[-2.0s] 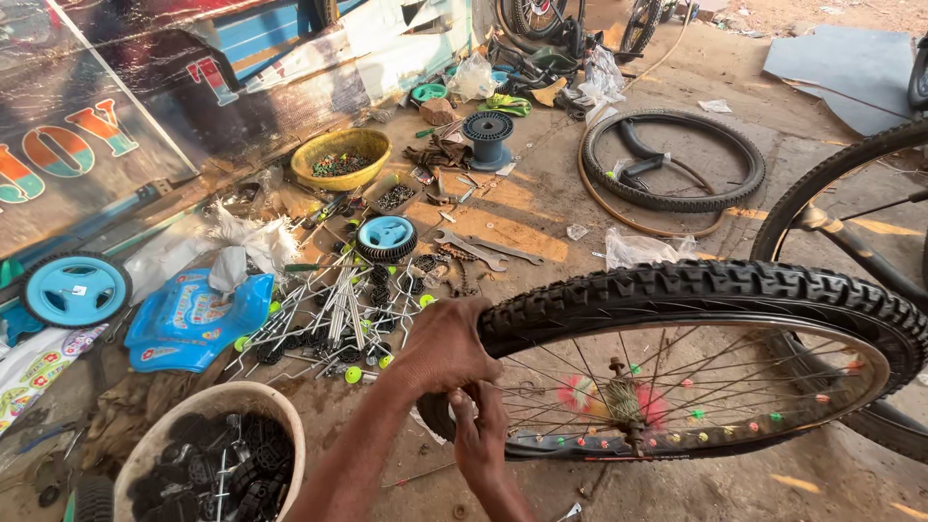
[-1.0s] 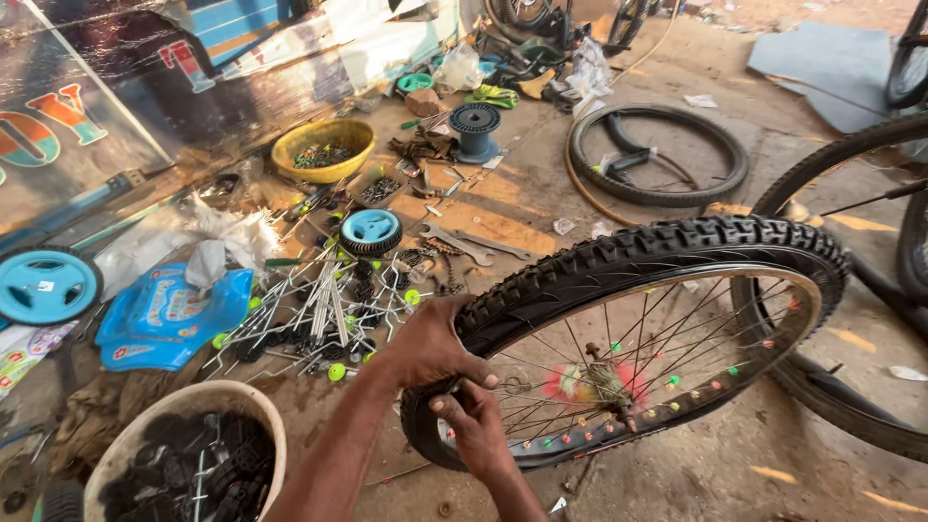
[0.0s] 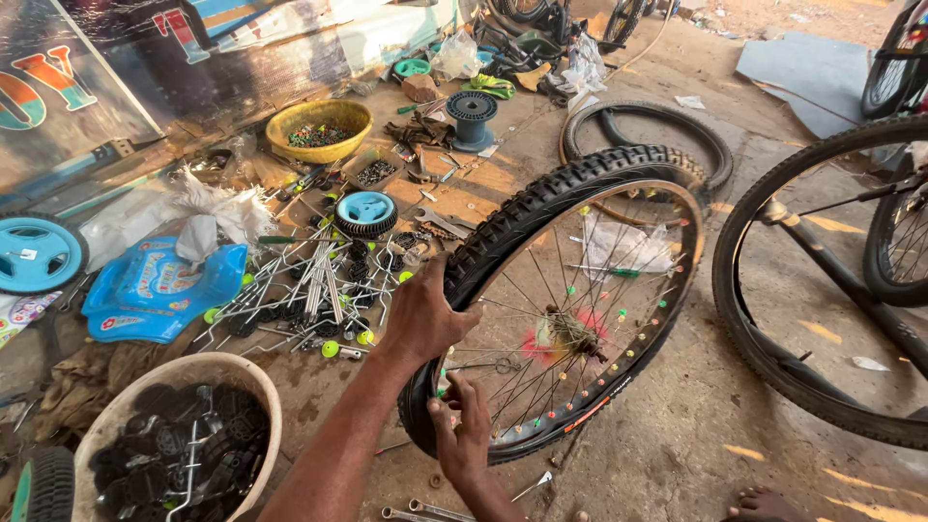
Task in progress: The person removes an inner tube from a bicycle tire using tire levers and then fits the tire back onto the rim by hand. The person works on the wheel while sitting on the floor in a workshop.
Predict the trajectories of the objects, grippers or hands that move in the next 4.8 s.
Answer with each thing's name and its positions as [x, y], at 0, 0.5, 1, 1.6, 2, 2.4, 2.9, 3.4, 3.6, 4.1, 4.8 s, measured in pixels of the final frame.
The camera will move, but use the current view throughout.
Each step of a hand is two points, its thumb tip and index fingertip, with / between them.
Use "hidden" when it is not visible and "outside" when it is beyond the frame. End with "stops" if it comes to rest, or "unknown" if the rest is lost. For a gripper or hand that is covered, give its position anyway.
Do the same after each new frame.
bicycle wheel with knobby black tire and colorful spoke beads: [563, 312] [541, 305] [528, 306] [524, 298] [537, 308] [550, 300] [505, 309] [536, 315] [559, 321] [562, 302] [553, 290]
left hand: [477, 309]/[452, 260] [456, 289]/[483, 328] [471, 305]/[518, 322] [488, 314]/[511, 302] [516, 340]/[517, 316] [486, 290]/[485, 269] [429, 310]/[395, 285] [460, 339]/[453, 286] [463, 351]/[468, 304] [466, 352]/[439, 295] [442, 306]/[420, 264]
right hand: [432, 385]/[448, 359] [522, 326]/[507, 315] [535, 305]/[538, 296] [485, 301]/[510, 284] [526, 325]/[516, 299] [511, 323]/[497, 302] [423, 320]/[411, 298] [401, 368]/[389, 349] [392, 365]/[398, 352] [448, 344]/[456, 316] [409, 362]/[412, 343]

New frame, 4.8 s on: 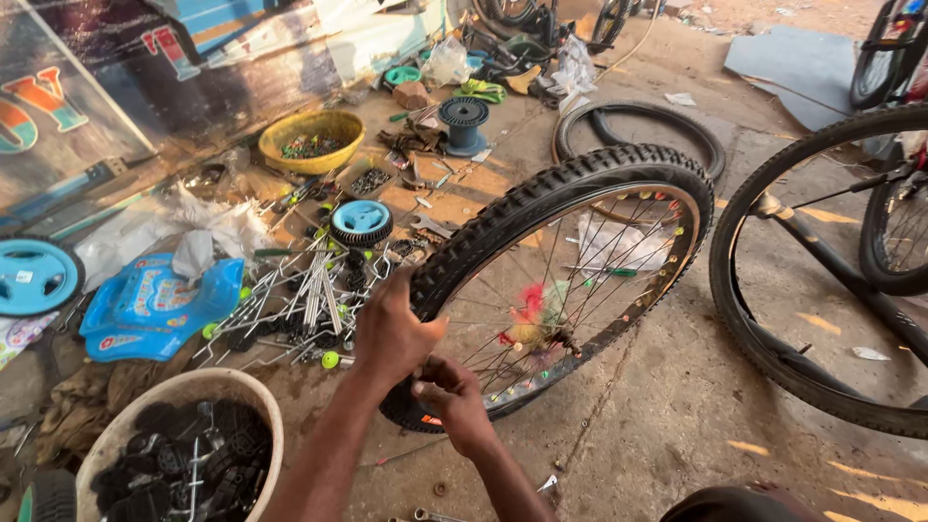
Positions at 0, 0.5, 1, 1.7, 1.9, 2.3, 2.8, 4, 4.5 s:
bicycle wheel with knobby black tire and colorful spoke beads: [551, 294] [563, 288] [577, 296] [602, 317] [594, 312] [558, 292] [573, 303] [573, 306] [598, 306]
left hand: [441, 315]/[417, 273] [449, 327]/[409, 267] [448, 356]/[455, 308] [451, 313]/[427, 262] [446, 313]/[421, 272] [423, 311]/[386, 280] [426, 328]/[395, 303] [418, 331]/[393, 286] [446, 313]/[419, 274]
right hand: [409, 373]/[411, 353] [411, 363]/[413, 348] [406, 358]/[408, 352] [443, 350]/[458, 328] [437, 351]/[451, 331] [397, 364]/[400, 338] [394, 376]/[392, 369] [398, 401]/[381, 385] [420, 354]/[415, 351]

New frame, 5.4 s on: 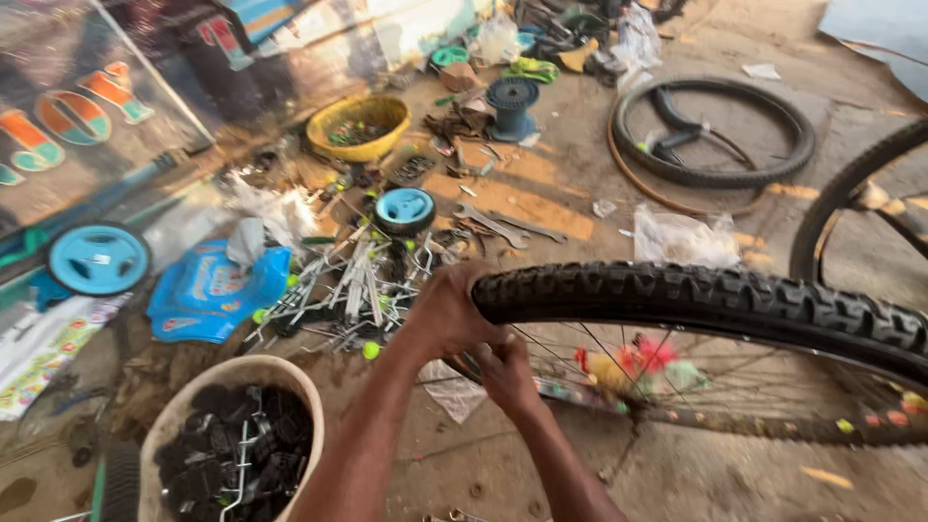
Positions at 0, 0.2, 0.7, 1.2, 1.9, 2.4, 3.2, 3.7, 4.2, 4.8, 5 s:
bicycle wheel with knobby black tire and colorful spoke beads: [682, 355] [692, 342] [676, 334] [689, 305] [662, 275] [619, 277] [580, 271] [575, 268] [567, 271] [621, 279] [628, 271]
left hand: [504, 332]/[497, 283] [510, 333]/[495, 274] [485, 321]/[451, 276] [518, 358]/[474, 290] [587, 328]/[569, 281] [538, 292]/[514, 238] [500, 213]/[503, 263] [521, 200]/[504, 251] [562, 205]/[530, 236] [638, 265]/[610, 254] [664, 233]/[607, 228]
right hand: [463, 326]/[466, 324] [465, 343]/[473, 326] [480, 402]/[470, 382] [523, 521]/[524, 506] outside/[721, 501] outside/[764, 495] [530, 276]/[519, 270] [510, 308]/[496, 317] [517, 384]/[517, 391] [569, 337]/[567, 323] [604, 320]/[593, 314]

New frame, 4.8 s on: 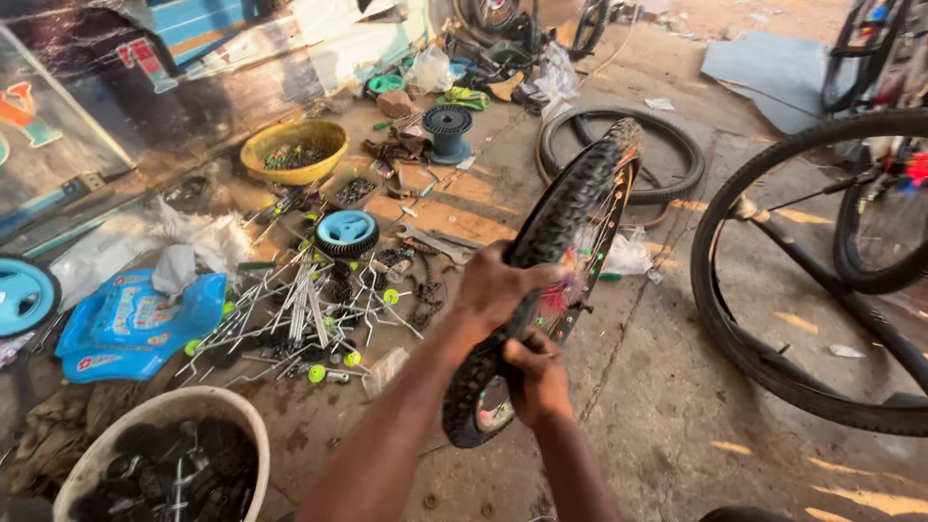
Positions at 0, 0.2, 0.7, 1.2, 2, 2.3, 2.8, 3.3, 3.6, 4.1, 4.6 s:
bicycle wheel with knobby black tire and colorful spoke beads: [548, 287] [554, 280] [546, 281] [560, 288] [509, 324] [498, 346] [489, 353] [464, 357] [467, 363] [449, 366] [429, 371]
left hand: [559, 273]/[538, 266] [579, 245]/[534, 244] [589, 199]/[528, 216] [584, 257]/[552, 252] [471, 318]/[431, 287] [446, 322]/[401, 275] [491, 293]/[463, 232] [435, 295]/[417, 257] [442, 310]/[415, 274] [416, 321]/[399, 268] [403, 220]/[381, 235]
right hand: [508, 342]/[505, 331] [536, 326]/[527, 321] [548, 373]/[537, 371] [539, 374]/[533, 360] [488, 339]/[462, 314] [479, 321]/[464, 300] [435, 360]/[430, 327] [377, 354]/[370, 335] [452, 329]/[455, 320] [467, 282]/[479, 222] [437, 302]/[439, 287]

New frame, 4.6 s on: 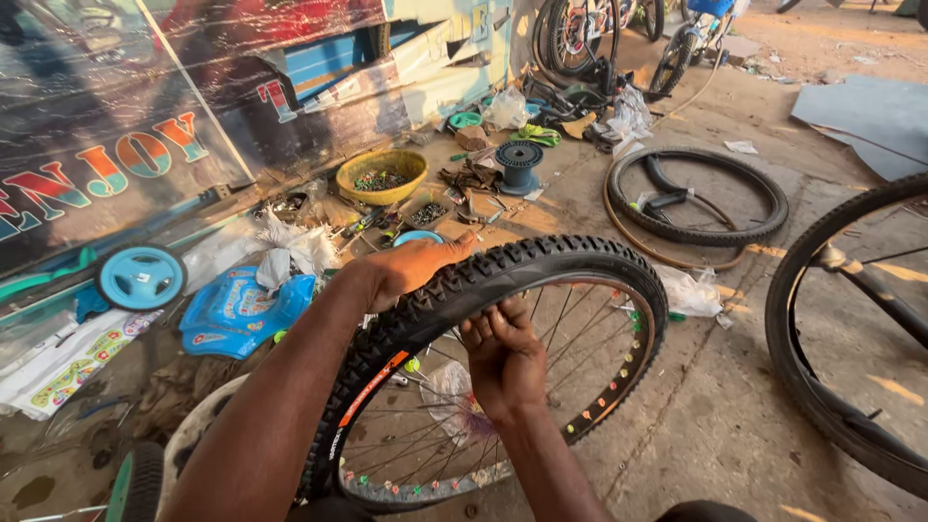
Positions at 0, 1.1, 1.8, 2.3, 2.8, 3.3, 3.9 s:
bicycle wheel with knobby black tire and colorful spoke beads: [486, 377] [494, 367] [520, 369] [518, 370] [517, 385] [506, 382] [513, 380]
left hand: [476, 238]/[454, 251] [487, 307]/[473, 268] [524, 315]/[496, 229] [482, 312]/[460, 272] [476, 330]/[446, 277] [439, 326]/[419, 286] [460, 356]/[444, 313]
right hand: [499, 313]/[502, 300] [466, 323]/[465, 306] [495, 316]/[482, 315] [485, 336]/[496, 317] [446, 397]/[429, 364] [413, 386]/[399, 369] [432, 357]/[408, 345]

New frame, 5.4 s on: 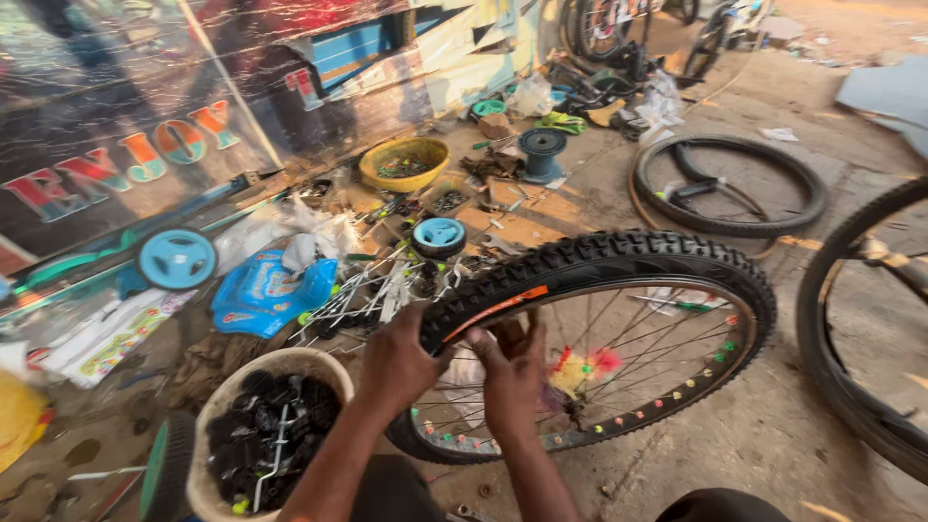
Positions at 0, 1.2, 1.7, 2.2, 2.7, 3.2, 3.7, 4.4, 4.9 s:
bicycle wheel with knobby black tire and colorful spoke beads: [577, 351] [549, 308] [529, 314] [585, 312] [612, 311] [614, 309] [614, 312] [605, 319] [605, 316]
silver open-end wrench: hidden hidden hidden [589, 504] [589, 504] outside [489, 413] [456, 368] [438, 370]
left hand: [461, 347]/[434, 305] [546, 227]/[522, 180] [502, 256]/[472, 201] [461, 304]/[431, 283] [485, 306]/[471, 283] [477, 316]/[465, 294] [475, 318]/[463, 291] [439, 339]/[428, 316] [450, 341]/[442, 312]
right hand: [473, 332]/[507, 299] [607, 229]/[633, 187] [588, 241]/[606, 198] [735, 208]/[738, 220] [550, 480]/[546, 483] [577, 512]/[583, 505] [498, 426]/[486, 428] [469, 384]/[455, 379] [430, 376]/[423, 376]

